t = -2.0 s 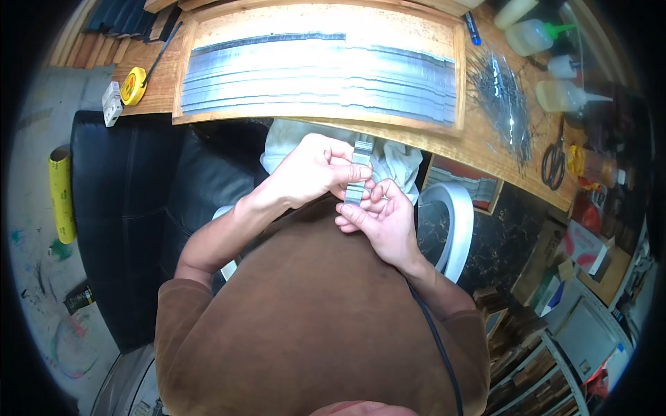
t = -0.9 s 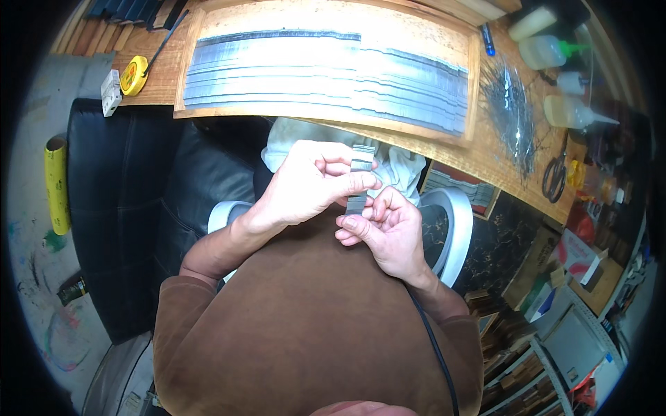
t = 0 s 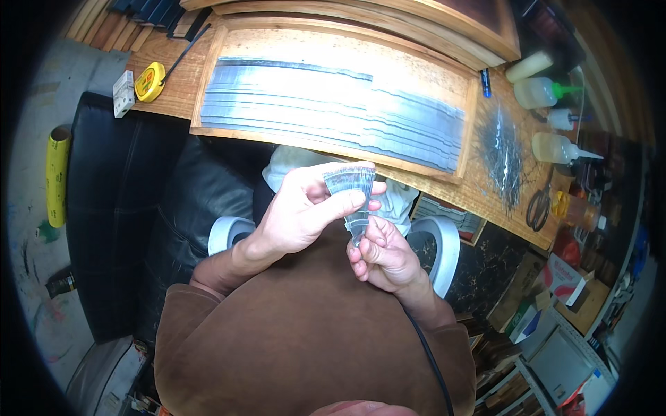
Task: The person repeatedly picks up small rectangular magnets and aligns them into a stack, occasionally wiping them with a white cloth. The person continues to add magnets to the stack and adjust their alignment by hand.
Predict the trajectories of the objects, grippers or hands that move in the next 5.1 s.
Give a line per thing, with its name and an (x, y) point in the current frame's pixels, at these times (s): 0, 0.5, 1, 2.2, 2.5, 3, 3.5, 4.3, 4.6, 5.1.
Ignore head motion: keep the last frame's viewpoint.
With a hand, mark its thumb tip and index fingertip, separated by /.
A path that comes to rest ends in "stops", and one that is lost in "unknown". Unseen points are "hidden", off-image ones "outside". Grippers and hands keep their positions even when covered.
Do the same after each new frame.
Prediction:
stack of thin gray metal pieces: (354, 196) (353, 191) (354, 190) (370, 198) (368, 203) (356, 235) (356, 203) (353, 229) (353, 234) (351, 235)
left hand: (359, 195)/(372, 170) (357, 191)/(369, 158) (359, 191)/(371, 156) (379, 199)/(379, 198) (378, 199)/(376, 203) (368, 226)/(368, 231) (367, 196)/(370, 198) (364, 224)/(363, 227) (364, 225)/(368, 227) (363, 224)/(368, 223)
right hand: (363, 240)/(380, 242) (365, 234)/(382, 239) (367, 234)/(382, 237) (352, 230)/(350, 225) (354, 234)/(356, 231) (362, 203)/(357, 205) (366, 182)/(359, 185) (358, 205)/(357, 207) (358, 209)/(359, 217) (356, 209)/(346, 201)

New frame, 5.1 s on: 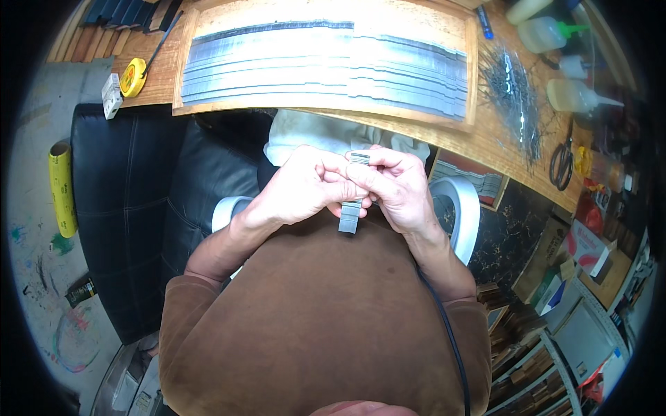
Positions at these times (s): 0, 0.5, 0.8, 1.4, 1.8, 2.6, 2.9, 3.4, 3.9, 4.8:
stack of thin gray metal pieces: (353, 200) (351, 202) (350, 202) (349, 202) (350, 202) (334, 79) (272, 4) outside outside hidden
left hand: (364, 185)/(371, 185) (361, 188)/(371, 187) (361, 187)/(370, 186) (361, 188)/(368, 188) (361, 188)/(367, 189) (340, 85)/(346, 61) (188, 18)/outside outside outside (359, 128)/(365, 97)
right hand: (355, 169)/(344, 161) (351, 168)/(353, 175) (353, 169)/(344, 161) (352, 172)/(343, 163) (350, 173)/(342, 167) (322, 38)/(318, 22) outside outside outside (351, 24)/(349, 12)

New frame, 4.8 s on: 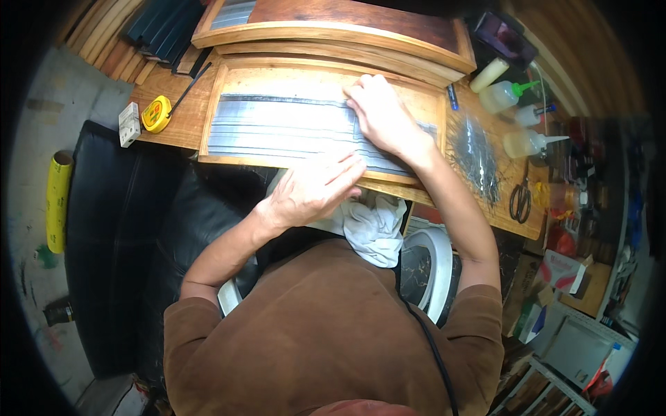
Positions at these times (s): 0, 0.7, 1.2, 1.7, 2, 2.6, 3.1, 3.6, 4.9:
stack of thin gray metal pieces: hidden (345, 141) (324, 130) (313, 194) (330, 205) (357, 227) (363, 213) (352, 221) (354, 227)
left hand: (355, 190)/(362, 166) (338, 131)/(330, 112) (327, 123)/(326, 122) (312, 185)/(314, 173) (329, 197)/(329, 185) (366, 222)/(370, 216) (369, 215)/(373, 211) (361, 218)/(361, 208) (363, 225)/(364, 208)
right hand: (351, 102)/(350, 92) (341, 108)/(349, 116) (366, 118)/(371, 130) (363, 152)/(365, 153) (345, 215)/(350, 209) (353, 260)/(350, 250) (348, 246)/(347, 239) (419, 235)/(404, 212) (460, 216)/(418, 202)

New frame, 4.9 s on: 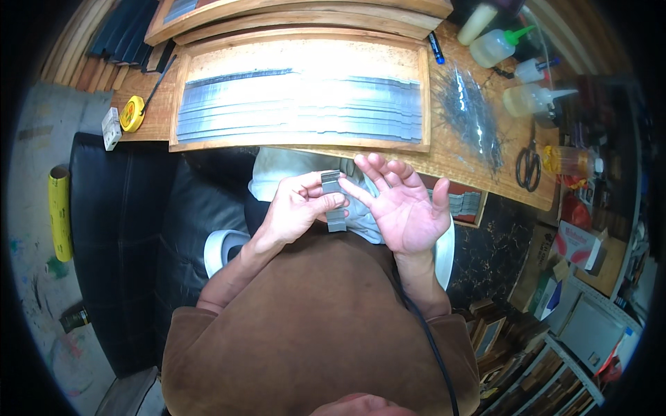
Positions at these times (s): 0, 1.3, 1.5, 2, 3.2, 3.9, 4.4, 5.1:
stack of thin gray metal pieces: (334, 201) (329, 201) (337, 202) hidden (337, 208) (336, 185) (335, 168) (301, 173)
white cloth: (361, 212) (364, 205) (366, 204) (359, 203) (357, 203) (352, 203) (354, 206) (357, 187)
left hand: (343, 197)/(346, 179) (334, 194)/(338, 186) (344, 197)/(346, 191) (348, 203)/(359, 193) (351, 202)/(356, 191) (343, 164)/(343, 163) (345, 171)/(345, 170) (315, 175)/(312, 168)
right hand: (452, 182)/(397, 167) (372, 186)/(381, 182) (367, 183)/(362, 182) (346, 193)/(343, 187) (345, 184)/(343, 184) (343, 179)/(341, 186) (347, 182)/(347, 188) (363, 186)/(363, 166)

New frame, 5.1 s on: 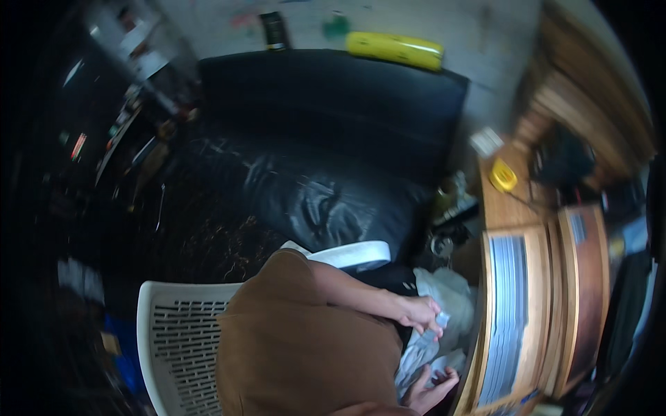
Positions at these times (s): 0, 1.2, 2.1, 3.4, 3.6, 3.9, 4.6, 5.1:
stack of thin gray metal pieces: (440, 320) (445, 336) (443, 359) (417, 369) (424, 371) (476, 378) (475, 376) (434, 371)
left hand: (440, 332)/(444, 328) (450, 341)/(452, 340) (444, 367)/(442, 366) (421, 370)/(422, 375) (426, 373)/(426, 376) (471, 373)/(475, 385) (469, 373)/(477, 384) (439, 378)/(435, 379)
right hand: (433, 369)/(448, 367) (419, 351)/(422, 344) (411, 355)/(420, 354) (432, 366)/(434, 363) (437, 368)/(442, 368) (473, 383)/(488, 381) (475, 380)/(487, 378) (452, 371)/(443, 370)

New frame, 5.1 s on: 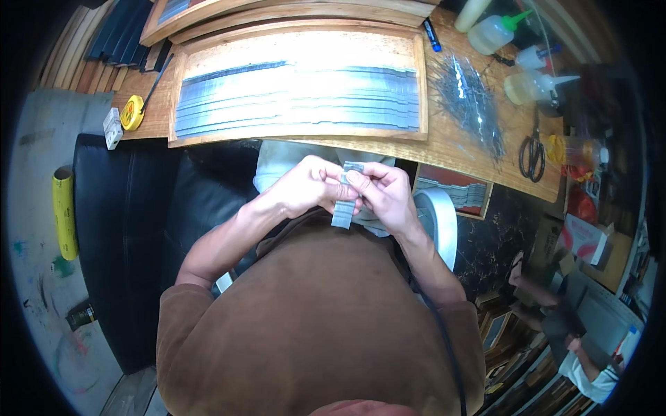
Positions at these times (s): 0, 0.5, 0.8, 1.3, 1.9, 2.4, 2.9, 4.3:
stack of thin gray metal pieces: (347, 196) (335, 185) hidden hidden hidden (315, 207) (316, 208) (345, 186)
left hand: (358, 189)/(361, 192) (345, 196)/(346, 193) (331, 206)/(338, 193) (327, 208)/(333, 198) (325, 208)/(326, 205) (323, 201)/(331, 196) (325, 205)/(333, 199) (354, 176)/(358, 179)
right hand: (351, 169)/(350, 181) (339, 189)/(336, 176) (323, 202)/(323, 191) (321, 206)/(317, 191) (317, 205)/(315, 193) (326, 194)/(319, 170) (328, 192)/(323, 176) (352, 164)/(344, 165)

